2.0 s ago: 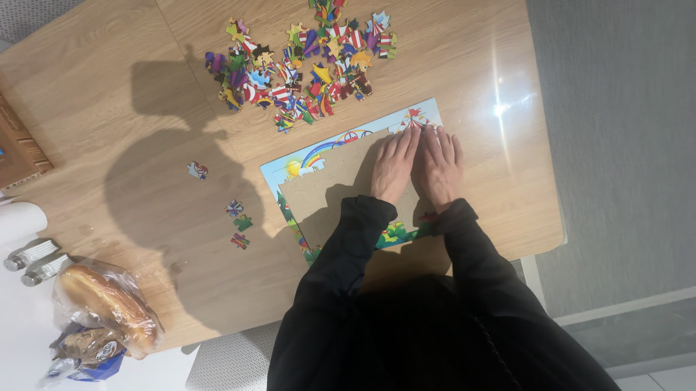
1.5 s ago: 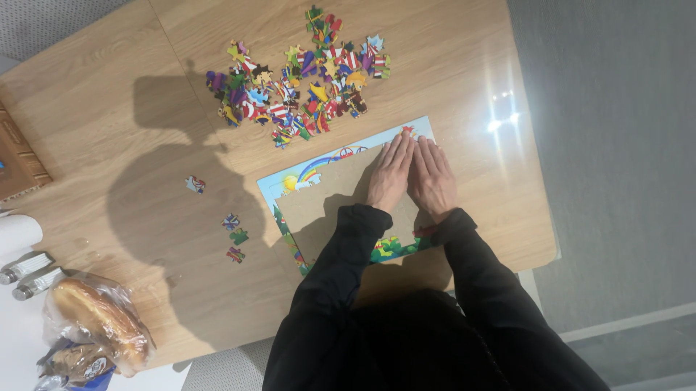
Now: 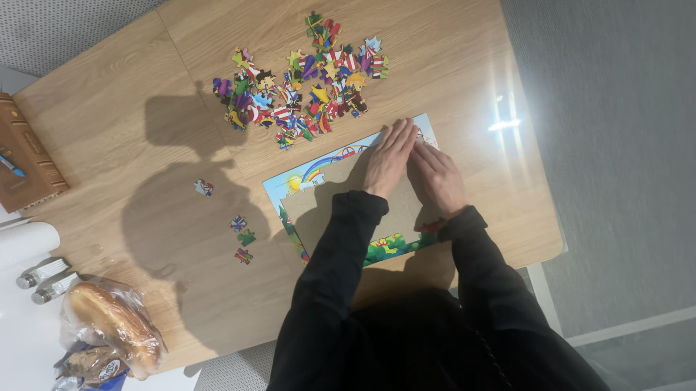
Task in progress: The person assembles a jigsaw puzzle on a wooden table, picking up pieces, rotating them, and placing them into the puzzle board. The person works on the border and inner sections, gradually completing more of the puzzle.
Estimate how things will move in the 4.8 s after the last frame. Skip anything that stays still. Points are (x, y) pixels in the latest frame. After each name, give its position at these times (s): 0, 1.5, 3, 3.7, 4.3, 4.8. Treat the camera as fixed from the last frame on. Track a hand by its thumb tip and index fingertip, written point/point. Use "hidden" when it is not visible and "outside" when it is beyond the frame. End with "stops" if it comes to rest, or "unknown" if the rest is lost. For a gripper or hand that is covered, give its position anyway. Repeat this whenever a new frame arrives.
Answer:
blue and white striped puzzle piece: (238, 224) (238, 224) (238, 224) (238, 224) (238, 224) (240, 239)
left hand: (404, 149)/(416, 127) (395, 168)/(410, 142) (353, 219)/(350, 195) (333, 224)/(320, 203) (238, 276)/(216, 274) (237, 273)/(214, 274)
right hand: (421, 165)/(412, 151) (418, 157)/(412, 148) (354, 205)/(351, 182) (337, 218)/(327, 197) (236, 256)/(221, 249) (236, 253)/(228, 246)

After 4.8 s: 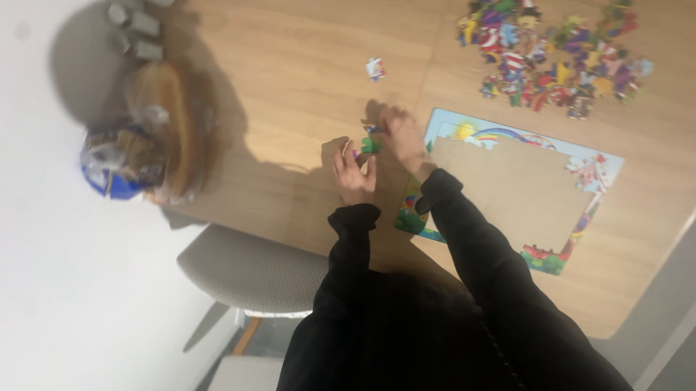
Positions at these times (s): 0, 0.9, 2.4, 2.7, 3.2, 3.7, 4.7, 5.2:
blue and white striped puzzle piece: (372, 129) (551, 167) (563, 156) (562, 156) (558, 157) stops
left hand: (375, 157)/(354, 141) (533, 190)/(540, 165) (549, 193)/(560, 170) (550, 193)/(570, 167) (546, 194)/(568, 168) stops
right hand: (380, 139)/(384, 127) (584, 178)/(583, 177) (601, 167)/(604, 164) (593, 179)/(596, 166) (588, 179)/(587, 167) (589, 180)/(588, 168) (585, 185)/(587, 169) (580, 185)/(584, 170)

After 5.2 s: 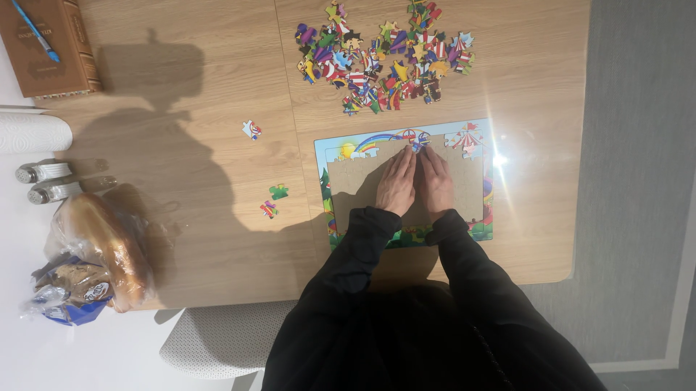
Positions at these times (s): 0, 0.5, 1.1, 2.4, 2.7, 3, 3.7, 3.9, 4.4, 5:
green puzzle piece: (278, 191) (278, 191) (278, 191) (278, 191) (278, 191) (278, 191) (296, 182) (302, 179) (358, 181) (354, 202)
red and purple striped puzzle piece: (269, 209) (269, 209) (269, 209) (269, 209) (269, 209) (269, 209) (268, 207) (268, 201) (264, 157) (264, 157)
pale blue puzzle piece with red stripes: (251, 129) (251, 129) (251, 129) (251, 129) (251, 129) (251, 129) (251, 129) (251, 129) (247, 121) (337, 145)
left hand: (411, 184)/(415, 153) (409, 181)/(416, 149) (410, 178)/(418, 150) (409, 184)/(411, 156) (393, 183)/(392, 159) (295, 201)/(285, 191) (268, 214)/(251, 208) (266, 200)/(258, 198) (241, 129)/(219, 123) (336, 146)/(333, 138)
right hand: (426, 166)/(421, 153) (423, 167)/(421, 152) (416, 170)/(417, 154) (420, 176)/(422, 156) (404, 179)/(402, 159) (301, 202)/(291, 188) (263, 205)/(258, 193) (289, 190)/(291, 182) (355, 189)/(356, 183) (361, 184)/(368, 176)

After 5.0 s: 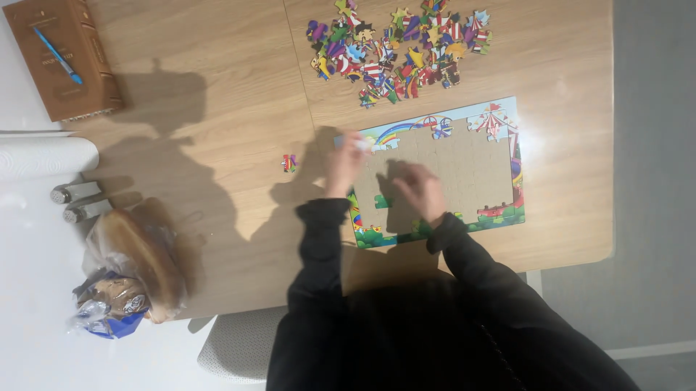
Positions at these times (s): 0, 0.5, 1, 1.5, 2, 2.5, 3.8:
pale blue puzzle piece with red stripes: (360, 143) (460, 137) (460, 129) stops
left hand: (364, 145)/(361, 138) (441, 155)/(444, 138) (448, 156)/(459, 130) (452, 150)/(459, 129) (457, 147)/(461, 129) (455, 154)/(461, 130) (458, 151)/(467, 126)
right hand: (393, 181)/(399, 172) (477, 135)/(473, 134) (476, 126)/(476, 127) (471, 126)/(482, 127) (474, 127)/(475, 127) (474, 127)/(476, 123) (484, 145)/(486, 123)

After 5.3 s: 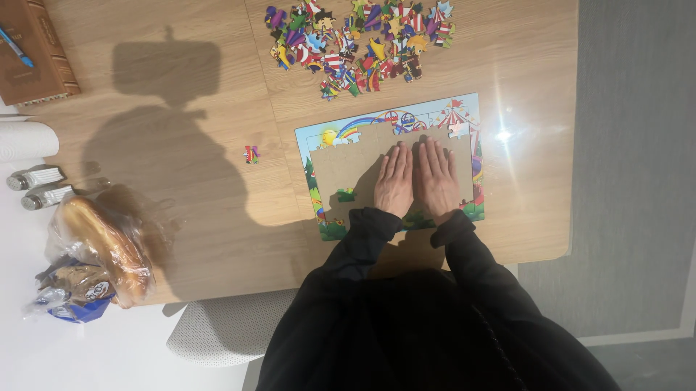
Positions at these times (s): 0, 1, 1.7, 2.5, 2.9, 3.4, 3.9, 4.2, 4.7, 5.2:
red and purple striped puzzle piece: (251, 154) (251, 154) (258, 153) (402, 151) (415, 131) (411, 133) (410, 129) stops
left hand: (406, 180)/(410, 150) (263, 200)/(256, 189) (219, 175)/(208, 166) (373, 167)/(371, 157) (391, 150)/(399, 133) (386, 154)/(400, 129) (391, 153)/(404, 128) stops
right hand: (417, 169)/(421, 145) (291, 195)/(288, 191) (232, 173)/(226, 159) (392, 163)/(390, 162) (417, 139)/(413, 142) (414, 139)/(412, 146) (413, 135)/(412, 144) (410, 133)/(410, 144) (401, 137)/(418, 132) (402, 133)/(424, 125)

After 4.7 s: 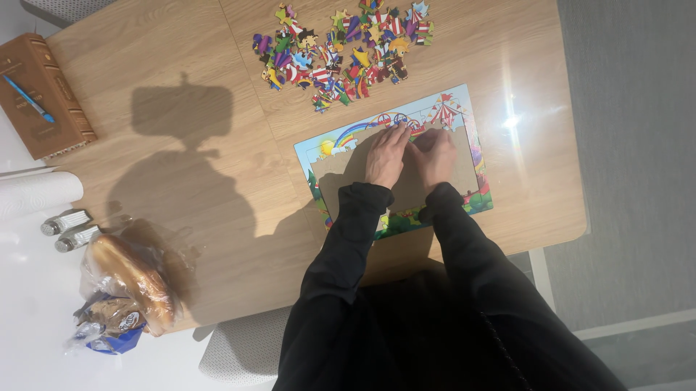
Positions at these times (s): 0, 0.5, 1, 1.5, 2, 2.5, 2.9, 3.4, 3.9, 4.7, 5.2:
red and purple striped puzzle piece: (415, 133) (418, 131) (433, 136) (422, 143) (417, 136) stops
left hand: (399, 158)/(409, 129) (399, 155)/(410, 130) (406, 151)/(411, 126) (414, 142)/(414, 136) (399, 157)/(409, 132) (400, 157)/(409, 134) (398, 153)/(409, 133) (393, 193)/(396, 164) (398, 201)/(400, 169) (396, 190)/(403, 158) (404, 190)/(414, 156)
right hand: (408, 143)/(426, 137) (410, 139)/(430, 130) (423, 138)/(427, 146) (422, 145)/(427, 144) (424, 136)/(425, 141) (417, 130)/(424, 143) (431, 152)/(434, 150) (432, 172)/(428, 154) (430, 181)/(422, 159) stops

